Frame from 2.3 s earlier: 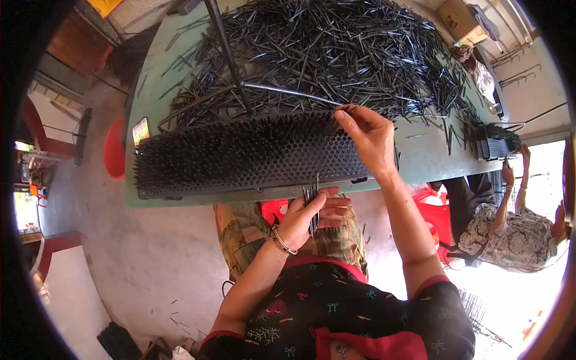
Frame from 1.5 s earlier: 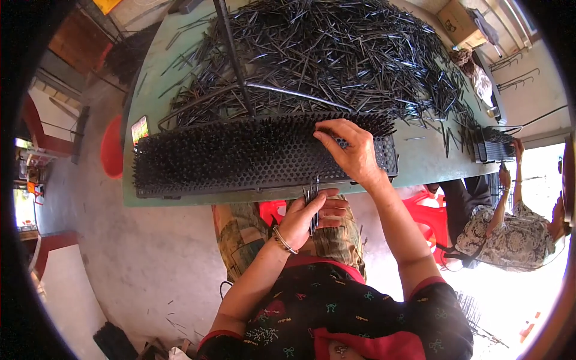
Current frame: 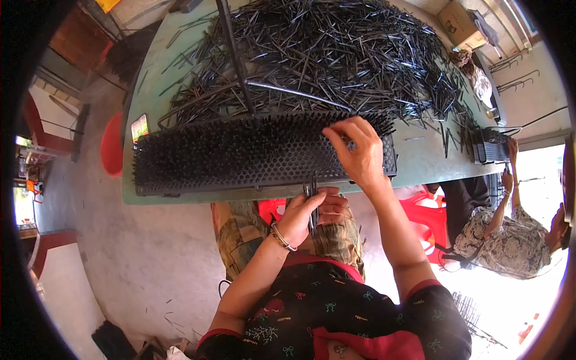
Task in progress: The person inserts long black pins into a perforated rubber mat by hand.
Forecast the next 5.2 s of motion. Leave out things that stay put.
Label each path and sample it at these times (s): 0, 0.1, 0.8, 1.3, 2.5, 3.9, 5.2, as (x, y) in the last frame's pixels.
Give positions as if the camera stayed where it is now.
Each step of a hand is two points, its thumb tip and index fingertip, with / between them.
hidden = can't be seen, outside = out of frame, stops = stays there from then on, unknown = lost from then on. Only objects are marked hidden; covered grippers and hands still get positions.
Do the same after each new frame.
right hand: (329, 134)/(333, 126) (327, 142)/(334, 137) (326, 138)/(329, 133) (327, 141)/(328, 135) (354, 122)/(356, 117) (321, 139)/(322, 133) (330, 165)/(328, 163)

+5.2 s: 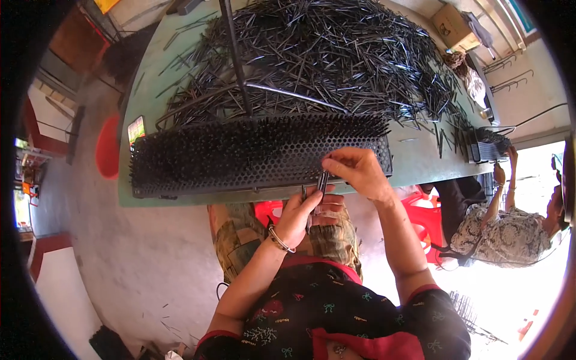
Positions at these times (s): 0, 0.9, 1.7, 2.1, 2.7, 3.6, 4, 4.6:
small bundle of black pins: (316, 194) (308, 199) (296, 209) (303, 224) (305, 223) (299, 227) (305, 226) hidden
left hand: (319, 191)/(331, 187) (312, 191)/(325, 190) (306, 194)/(317, 193) (302, 221)/(312, 210) (305, 214)/(313, 205) (300, 220)/(310, 208) (308, 221)/(313, 209) (224, 189)/(220, 174)
right hand: (327, 165)/(325, 164) (326, 131)/(328, 121) (311, 135)/(310, 127) (298, 127)/(299, 118) (296, 138)/(294, 124) (307, 150)/(306, 131) (304, 212)/(298, 205) (316, 126)/(316, 119)

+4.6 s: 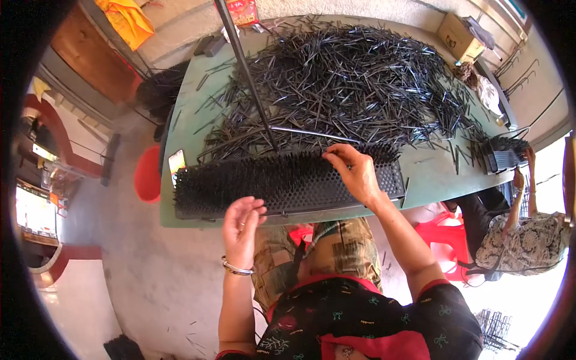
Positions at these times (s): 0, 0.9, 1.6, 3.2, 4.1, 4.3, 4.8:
left hand: (256, 211)/(252, 200) (215, 175)/(213, 165) (214, 136)/(208, 132) (263, 71)/(252, 84) (259, 68)/(239, 80) (267, 76)/(243, 85) (251, 81)/(250, 90)
right hand: (331, 157)/(330, 151) (324, 174)/(322, 165) (325, 175)/(323, 162) (280, 61)/(288, 60) (283, 73)/(289, 74) (272, 75)/(282, 76) (253, 75)/(261, 84)

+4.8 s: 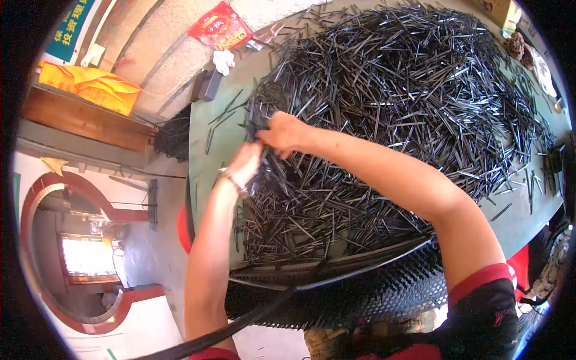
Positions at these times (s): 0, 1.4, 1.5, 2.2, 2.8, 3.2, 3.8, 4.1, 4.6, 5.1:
thick bundle of black pins: (263, 148) (250, 154) (249, 143) (236, 145) (248, 107) (260, 118) (278, 99) (256, 100) (272, 118) (301, 137)
left hand: (260, 143)/(265, 152) (252, 144)/(259, 144) (255, 135)/(252, 131) (234, 129)/(237, 132) (239, 88)/(242, 90) (264, 101)/(271, 102) (272, 78)/(278, 80) (264, 80)/(258, 82) (292, 96)/(287, 99) (325, 158)/(313, 146)
right hand: (260, 138)/(276, 145) (263, 149)/(269, 142) (277, 128)/(279, 124) (306, 136)/(307, 137) (284, 94)/(272, 105) (271, 74)/(272, 55) (312, 88)/(290, 97) (319, 85)/(292, 98) (311, 112)/(306, 114) (304, 148)/(276, 129)

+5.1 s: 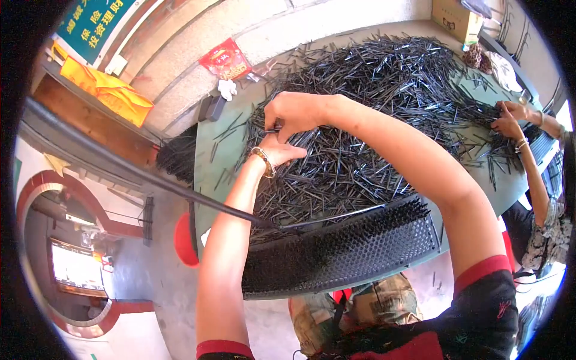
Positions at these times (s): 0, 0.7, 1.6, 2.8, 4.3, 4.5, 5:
thick bundle of black pins: (286, 137) (219, 160) (347, 307) (345, 311) (361, 316) (364, 316) (362, 303)
left hand: (303, 153)/(295, 147) (231, 152)/(230, 142) (354, 302)/(356, 287) (358, 311)/(356, 287) (372, 327)/(381, 302) (374, 328)/(384, 303) (373, 300)/(378, 284)
right hand: (287, 140)/(270, 129) (325, 100)/(322, 97) (340, 254)/(335, 246) (341, 252)/(334, 241) (360, 282)/(356, 283) (361, 283)/(358, 286) (380, 232)/(373, 227)

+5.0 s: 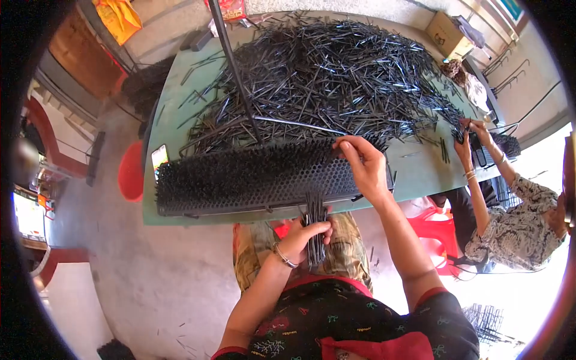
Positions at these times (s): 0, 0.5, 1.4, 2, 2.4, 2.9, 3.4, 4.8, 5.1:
thick bundle of black pins: (315, 229) (314, 229) (320, 226) (319, 224) (316, 225) (316, 229) (315, 229) (323, 219) (321, 221)
left hand: (327, 226)/(332, 212) (324, 224)/(330, 220) (333, 233)/(338, 221) (332, 228)/(337, 209) (329, 225)/(332, 213) (327, 225)/(329, 221) (329, 228)/(330, 223) (333, 216)/(337, 211) (332, 220)/(335, 217)
right hand: (345, 145)/(338, 142) (332, 149)/(327, 143) (329, 189)/(325, 190) (355, 155)/(350, 159) (356, 143)/(355, 145) (345, 140)/(346, 136) (340, 150)/(342, 142) (364, 156)/(370, 141) (353, 152)/(359, 137)

